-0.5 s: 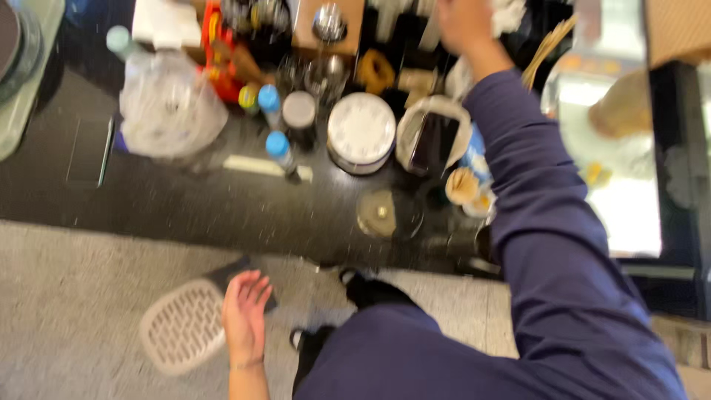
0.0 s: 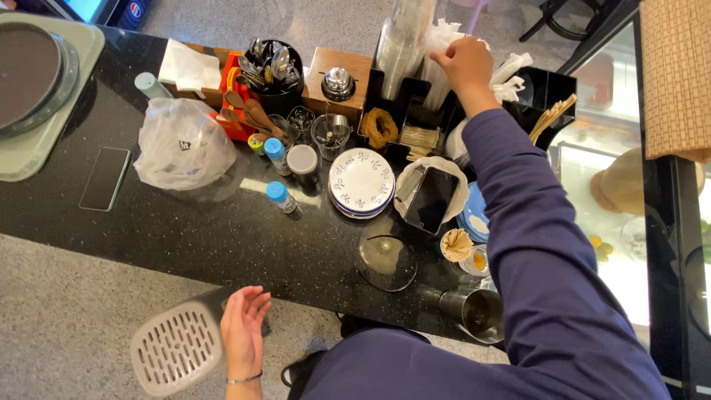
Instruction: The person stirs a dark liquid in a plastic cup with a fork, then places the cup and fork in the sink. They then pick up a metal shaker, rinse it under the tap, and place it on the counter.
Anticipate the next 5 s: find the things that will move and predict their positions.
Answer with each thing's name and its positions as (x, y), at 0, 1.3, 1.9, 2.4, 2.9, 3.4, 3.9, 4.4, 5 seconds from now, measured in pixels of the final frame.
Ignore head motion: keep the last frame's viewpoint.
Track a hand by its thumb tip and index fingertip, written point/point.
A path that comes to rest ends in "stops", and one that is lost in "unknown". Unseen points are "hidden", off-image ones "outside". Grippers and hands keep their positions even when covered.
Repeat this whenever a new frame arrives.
white drinking straw: (442, 64) outside outside outside outside outside hidden hidden outside
white paper straw wrapper: (442, 62) outside outside outside outside outside outside outside outside
left hand: (238, 298)/(252, 291) outside outside outside outside outside outside unknown
right hand: (432, 53)/(448, 59) outside outside outside unknown

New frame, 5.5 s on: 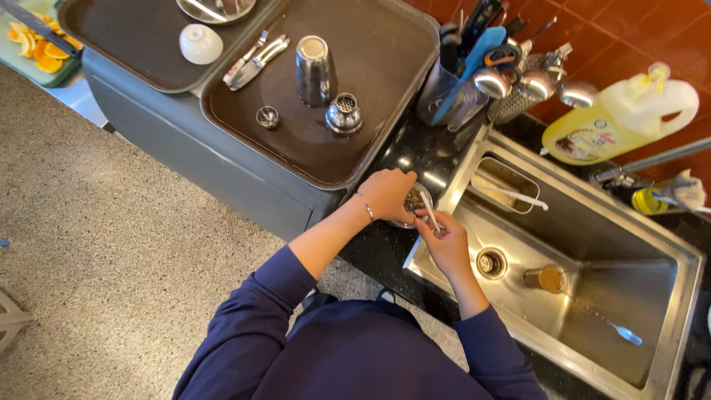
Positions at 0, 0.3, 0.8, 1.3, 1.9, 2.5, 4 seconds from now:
white drinking straw: (430, 214) (429, 217) (444, 229) (446, 224) (442, 230) (439, 228) (491, 215)
clear lidded plastic cup of dark iced drink: (410, 206) (408, 211) (403, 222) (408, 225) (413, 224) (417, 222) (400, 219)
left hand: (413, 222)/(405, 184) (415, 221)/(399, 190) (399, 244)/(402, 212) (407, 249)/(417, 218) (414, 244)/(422, 217) (415, 245)/(423, 209) (404, 242)/(402, 193)
right hand: (416, 224)/(417, 213) (414, 228)/(416, 217) (416, 240)/(427, 213) (421, 236)/(427, 212) (424, 233)/(428, 216) (417, 233)/(430, 213) (495, 212)/(491, 211)

